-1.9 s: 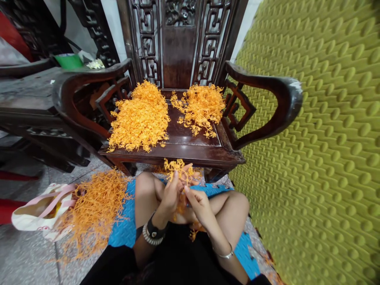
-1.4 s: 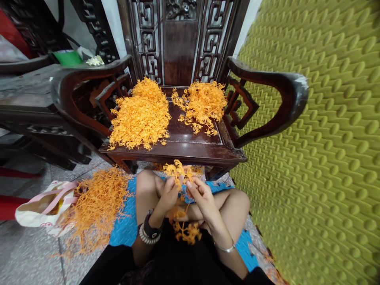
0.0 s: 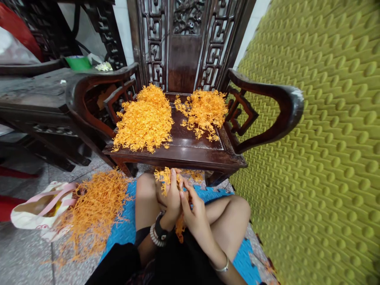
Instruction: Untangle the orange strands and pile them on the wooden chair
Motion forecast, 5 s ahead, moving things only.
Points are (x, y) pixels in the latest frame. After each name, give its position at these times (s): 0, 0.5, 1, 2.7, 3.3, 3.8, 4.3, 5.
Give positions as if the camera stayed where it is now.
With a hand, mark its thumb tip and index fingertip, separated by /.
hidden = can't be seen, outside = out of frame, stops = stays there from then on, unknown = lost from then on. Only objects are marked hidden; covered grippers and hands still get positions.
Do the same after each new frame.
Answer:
tangled bunch of orange strands: (175, 190) (172, 211) (176, 203) (191, 219) (196, 194) (196, 197) (215, 206) (198, 195)
right hand: (182, 193)/(179, 182) (182, 186)/(183, 187) (180, 192)/(179, 194) (200, 196)/(193, 198) (204, 176)/(197, 179) (204, 181)/(197, 183) (225, 190)/(220, 196) (210, 182)/(205, 184)

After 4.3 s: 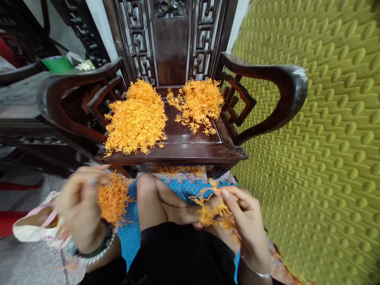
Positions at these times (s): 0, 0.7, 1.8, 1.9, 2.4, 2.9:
tangled bunch of orange strands: (214, 207) (196, 196) (181, 193) (179, 194) (183, 197) (183, 213)
left hand: (94, 174)/(113, 178) (162, 176)/(165, 165) (190, 197)/(189, 183) (187, 189)/(187, 182) (173, 180)/(179, 189) (180, 199)/(183, 204)
right hand: (223, 190)/(219, 196) (206, 182)/(202, 184) (186, 187)/(182, 186) (185, 189)/(181, 189) (172, 203)/(164, 206) (185, 196)/(183, 210)

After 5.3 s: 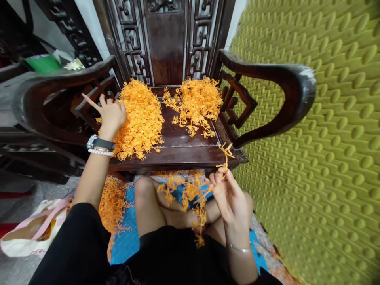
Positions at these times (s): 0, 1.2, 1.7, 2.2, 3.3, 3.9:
tangled bunch of orange strands: (195, 194) (197, 214) (173, 245) (165, 235) (176, 226) (169, 273)
left hand: (127, 101)/(126, 107) (185, 216)/(193, 209) (160, 209)/(165, 206) (188, 266)/(186, 200) (171, 208)/(172, 234) outside/(132, 281)
right hand: (227, 169)/(222, 173) (227, 229)/(220, 241) (191, 221)/(186, 225) (167, 233)/(164, 221) (176, 240)/(171, 241) (167, 279)/outside

